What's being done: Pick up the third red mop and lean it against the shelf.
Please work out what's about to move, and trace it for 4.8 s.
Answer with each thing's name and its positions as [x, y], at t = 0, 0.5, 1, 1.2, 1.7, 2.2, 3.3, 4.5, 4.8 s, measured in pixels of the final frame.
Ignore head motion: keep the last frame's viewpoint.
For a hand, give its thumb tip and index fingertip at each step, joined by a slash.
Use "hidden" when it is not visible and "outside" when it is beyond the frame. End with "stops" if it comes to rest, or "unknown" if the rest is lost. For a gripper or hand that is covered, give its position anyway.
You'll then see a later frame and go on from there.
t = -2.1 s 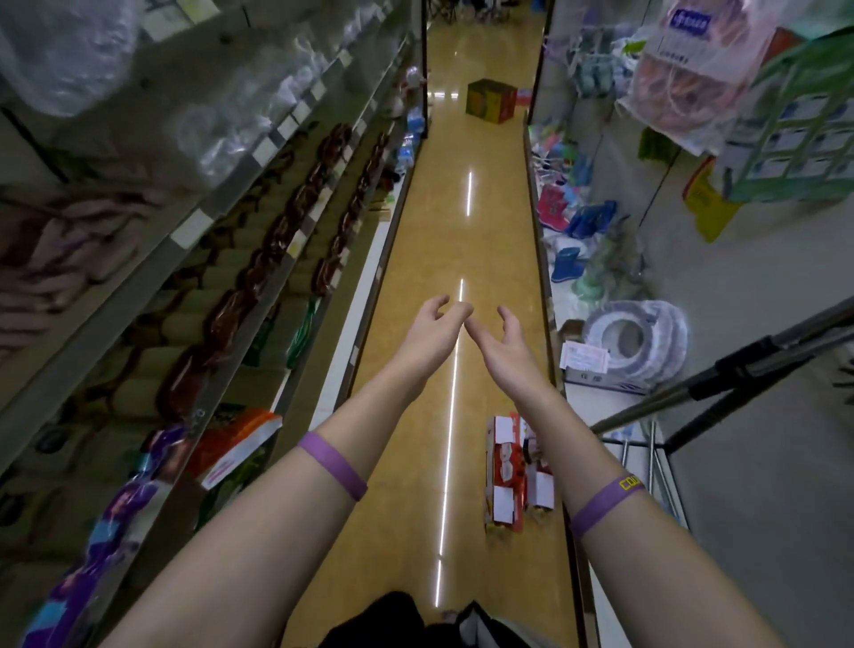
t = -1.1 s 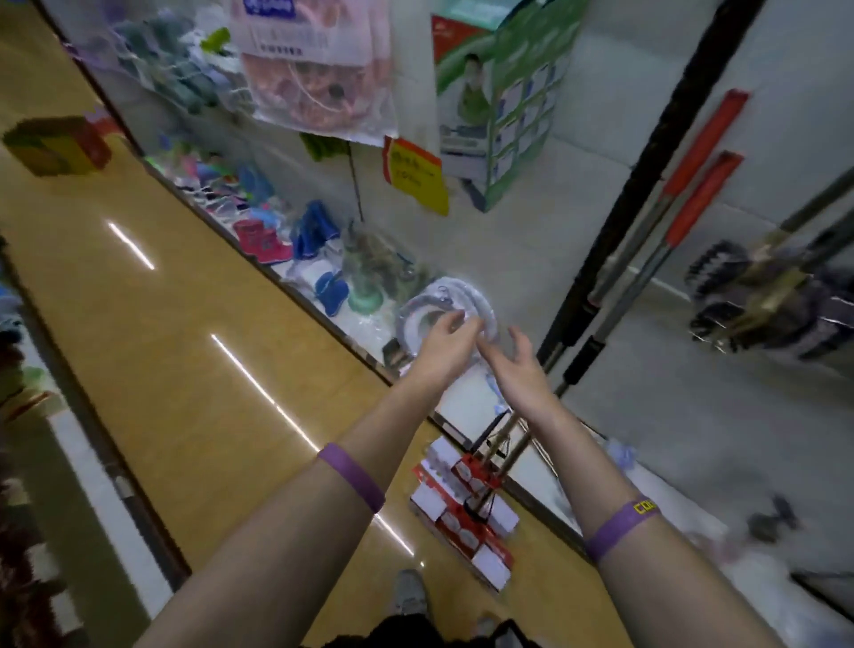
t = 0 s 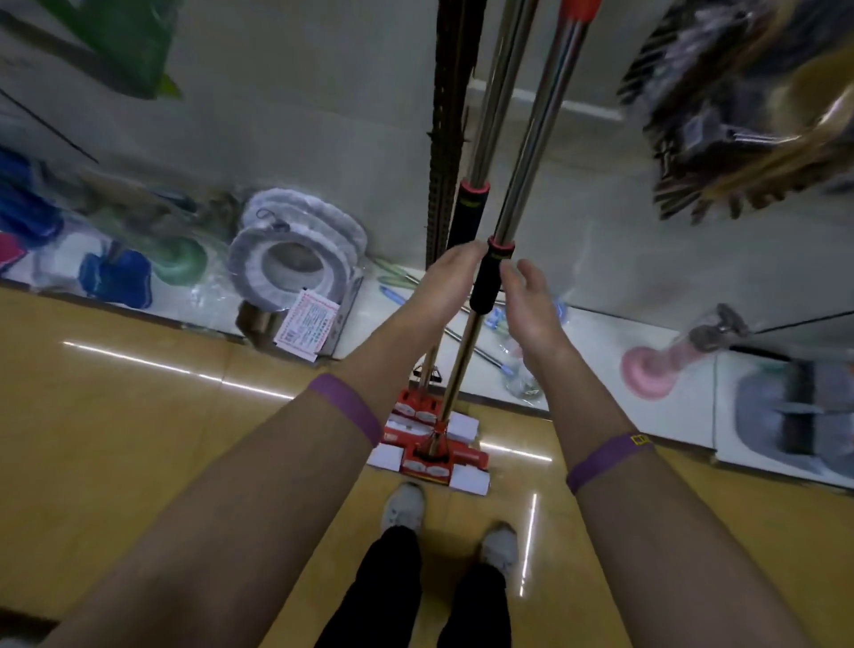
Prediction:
red-handled sponge mop with black grip: [488, 278] [488, 284] [485, 343] [481, 385] [537, 543] outside hidden hidden hidden
left hand: [483, 247]/[489, 254] [515, 206]/[531, 226] [639, 4]/[612, 78] outside/[652, 84] unknown
right hand: [505, 262]/[523, 260] [515, 223]/[486, 237] [574, 99]/[534, 127] [622, 77]/[555, 107] outside/[754, 185] unknown

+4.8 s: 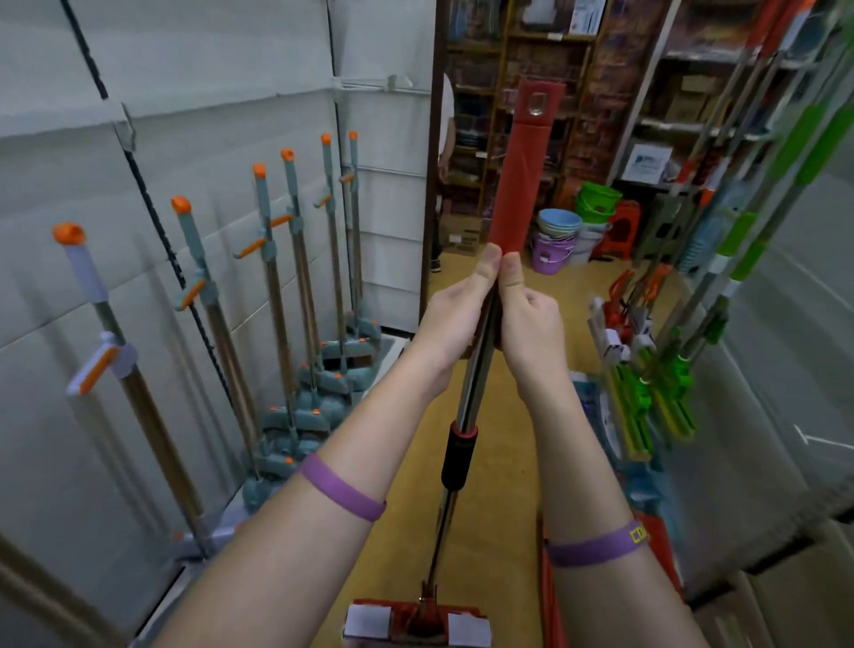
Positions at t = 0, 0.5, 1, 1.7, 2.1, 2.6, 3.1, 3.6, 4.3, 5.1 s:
red-handled sponge mop with black grip: [458, 458] [487, 344] [505, 274] [519, 226] [519, 213] [535, 203] [577, 200] [623, 204] [651, 188] [679, 169]
left hand: [504, 240]/[523, 279] [509, 163]/[521, 193] [537, 131]/[542, 153] [543, 108]/[546, 127] [536, 106]/[540, 121] [564, 101]/[566, 119] [617, 93]/[612, 111] [663, 82]/[666, 102] [684, 57]/[697, 83] [708, 37]/[713, 68]
right hand: [507, 252]/[472, 310] [514, 167]/[495, 216] [539, 135]/[520, 161] [544, 113]/[531, 135] [539, 109]/[528, 132] [566, 104]/[553, 124] [618, 96]/[604, 117] [665, 87]/[652, 108] [693, 62]/[680, 87] [711, 40]/[701, 68]

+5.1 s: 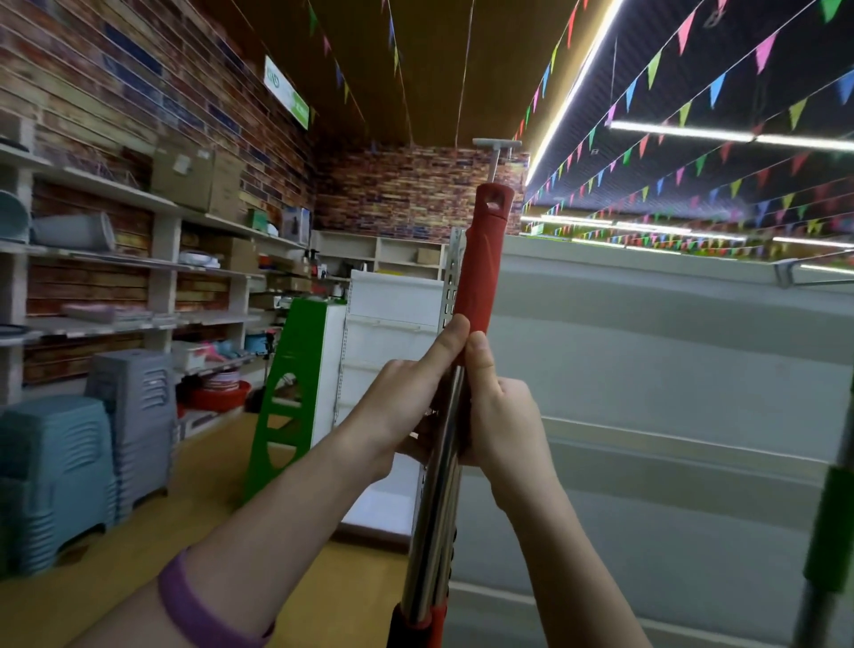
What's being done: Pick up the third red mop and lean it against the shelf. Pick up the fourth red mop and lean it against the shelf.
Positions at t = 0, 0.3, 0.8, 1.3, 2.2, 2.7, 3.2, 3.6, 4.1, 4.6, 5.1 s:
red-handled sponge mop with black grip: [416, 633] [431, 623] [443, 628] outside outside hidden hidden hidden hidden hidden hidden
left hand: [465, 320]/[477, 398] [467, 320]/[484, 391] [478, 329]/[482, 383] [442, 418]/[446, 454] outside unknown
right hand: [471, 331]/[421, 395] [469, 329]/[429, 387] [470, 336]/[449, 412] [463, 422]/[457, 443] outside unknown

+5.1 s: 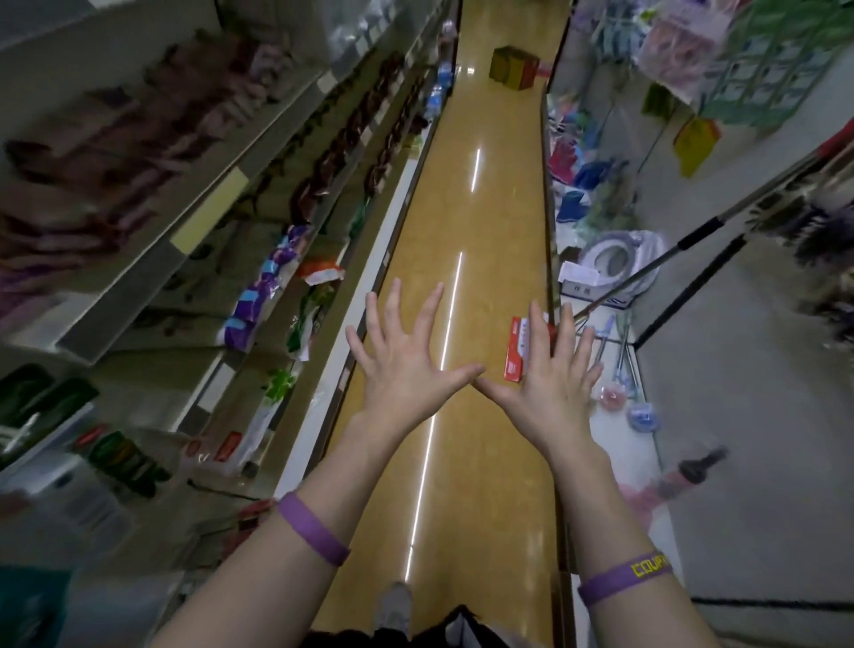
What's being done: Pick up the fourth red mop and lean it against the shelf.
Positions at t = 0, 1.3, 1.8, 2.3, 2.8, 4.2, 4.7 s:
red-handled sponge mop with red label: [699, 234] [699, 234] [699, 234] [699, 234] [699, 234] [660, 221] [661, 205]
left hand: [483, 361]/[436, 277] [566, 105]/[554, 67] [583, 70]/[582, 44] [674, 90]/[689, 92] [734, 116]/[741, 125] [746, 146]/[728, 163] [771, 113]/[737, 135]
right hand: [471, 371]/[540, 297] [554, 120]/[595, 94] [574, 75]/[614, 71] [662, 122]/[710, 121] [705, 138]/[749, 157] [725, 163]/[719, 184] [737, 138]/[714, 153]

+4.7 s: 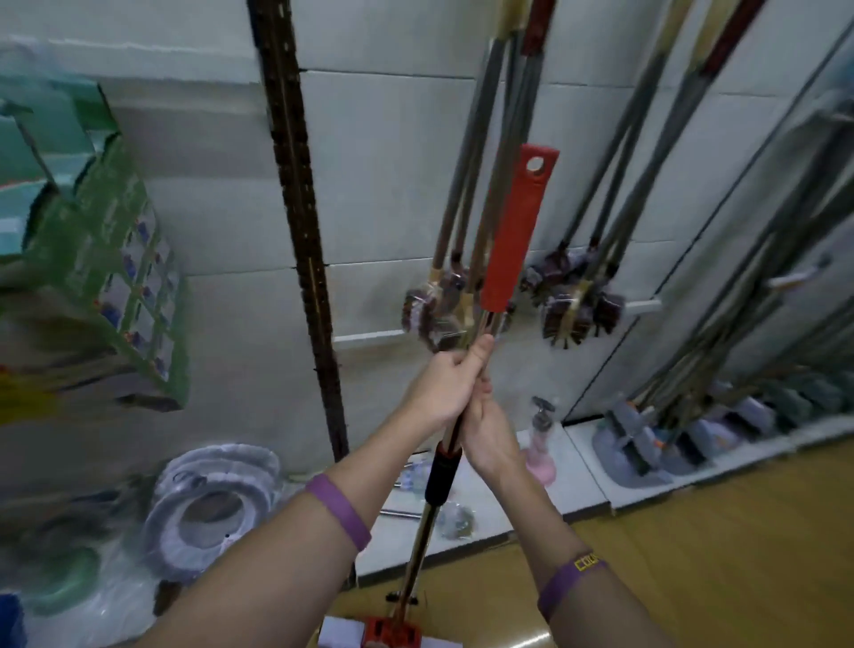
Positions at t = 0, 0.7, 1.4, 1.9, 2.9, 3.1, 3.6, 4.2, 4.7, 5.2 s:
red-handled sponge mop with red label: [442, 474] outside outside outside outside outside outside outside outside outside
left hand: [489, 333]/[489, 377] outside outside outside outside outside outside outside outside outside
right hand: [474, 376]/[447, 404] outside outside outside outside outside outside outside outside outside

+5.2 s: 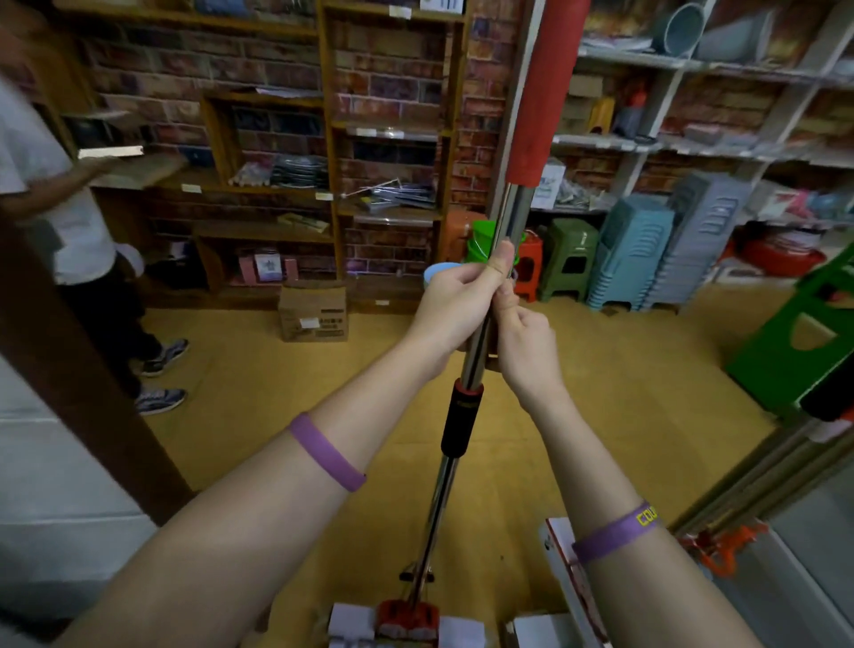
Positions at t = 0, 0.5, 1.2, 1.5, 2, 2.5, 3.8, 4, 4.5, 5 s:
red-handled sponge mop with red label: [460, 420] [539, 347] [626, 338] [650, 348] [700, 314] [773, 280] [820, 290] [812, 293] [799, 292] [794, 293]
left hand: [507, 244]/[514, 288] [609, 203]/[598, 254] [770, 215]/[759, 286] [835, 222]/[807, 305] outside outside outside outside outside outside
right hand: [495, 274]/[473, 331] [592, 233]/[551, 277] [750, 249]/[688, 296] [808, 268]/[729, 302] outside/[795, 251] outside outside outside outside outside

